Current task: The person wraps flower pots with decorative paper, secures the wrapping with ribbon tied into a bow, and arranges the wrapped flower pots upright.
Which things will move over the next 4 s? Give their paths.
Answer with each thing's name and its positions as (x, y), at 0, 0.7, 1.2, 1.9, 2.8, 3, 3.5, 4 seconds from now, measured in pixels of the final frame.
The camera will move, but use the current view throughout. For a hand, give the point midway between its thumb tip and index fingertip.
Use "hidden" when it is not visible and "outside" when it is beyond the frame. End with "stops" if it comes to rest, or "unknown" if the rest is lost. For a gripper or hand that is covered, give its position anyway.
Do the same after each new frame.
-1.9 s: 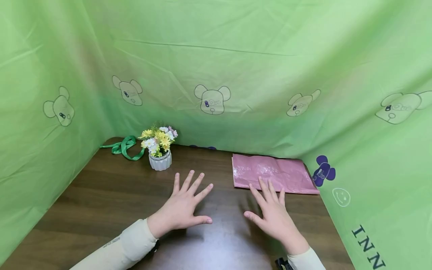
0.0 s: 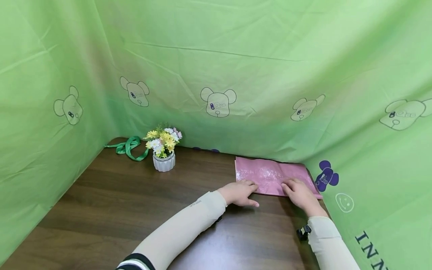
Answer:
pink wrapping paper: (275, 178) (274, 178) (272, 179) (264, 179) (247, 180) (244, 180) stops
left hand: (264, 197) (261, 201) (258, 199) (247, 200) (226, 199) (227, 197) (227, 197) (232, 200)
right hand: (288, 184) (286, 189) (283, 191) (274, 192) (256, 193) (253, 193) (250, 196) (251, 199)

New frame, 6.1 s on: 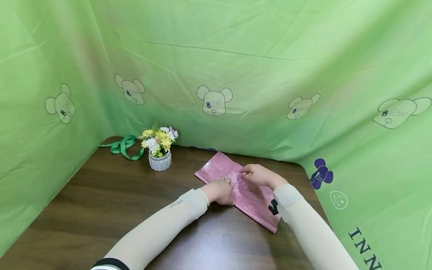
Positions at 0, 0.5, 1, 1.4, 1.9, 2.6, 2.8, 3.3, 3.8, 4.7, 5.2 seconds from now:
pink wrapping paper: (242, 187) (241, 187) (240, 192) (238, 193) (235, 196) (234, 196) (235, 195) (235, 194) (235, 194) (241, 195) (240, 194)
left hand: (236, 200) (235, 200) (233, 197) (231, 198) (227, 196) (228, 192) (229, 194) (230, 194) (229, 195) (233, 197) (234, 198)
right hand: (247, 175) (246, 182) (248, 187) (249, 189) (248, 193) (247, 195) (248, 194) (250, 194) (249, 195) (256, 194) (262, 191)

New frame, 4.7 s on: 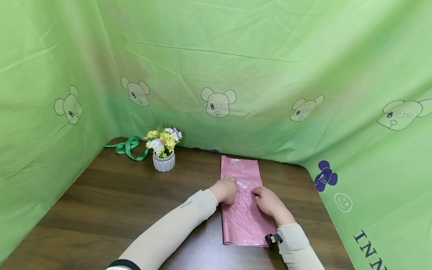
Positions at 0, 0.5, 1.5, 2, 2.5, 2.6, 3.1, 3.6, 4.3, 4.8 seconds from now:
left hand: (236, 198) (237, 199) (236, 198) (238, 195) (245, 188) (248, 187) (275, 190) (271, 189) (252, 178) (229, 172)
right hand: (259, 195) (265, 192) (271, 200) (271, 203) (271, 204) (271, 204) (271, 203) (271, 203) (264, 204) (263, 205)

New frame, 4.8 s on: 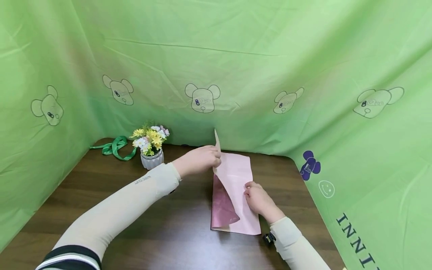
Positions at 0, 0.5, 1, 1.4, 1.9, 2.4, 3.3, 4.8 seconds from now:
pink wrapping paper: (229, 189) (222, 187) (215, 186) (213, 187) (213, 188) (211, 188) (206, 188) (205, 188)
left hand: (216, 166) (198, 169) (189, 171) (183, 173) (179, 179) (176, 182) (171, 184) (173, 189)
right hand: (251, 197) (249, 194) (251, 190) (251, 190) (252, 188) (250, 188) (242, 190) (240, 192)

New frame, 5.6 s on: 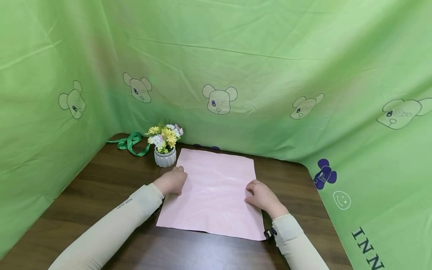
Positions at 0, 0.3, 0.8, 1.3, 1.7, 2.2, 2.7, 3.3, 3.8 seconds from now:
right hand: (251, 196) (250, 196) (238, 178) (207, 160) (189, 155) (176, 151) (169, 149) (169, 149) (173, 144)

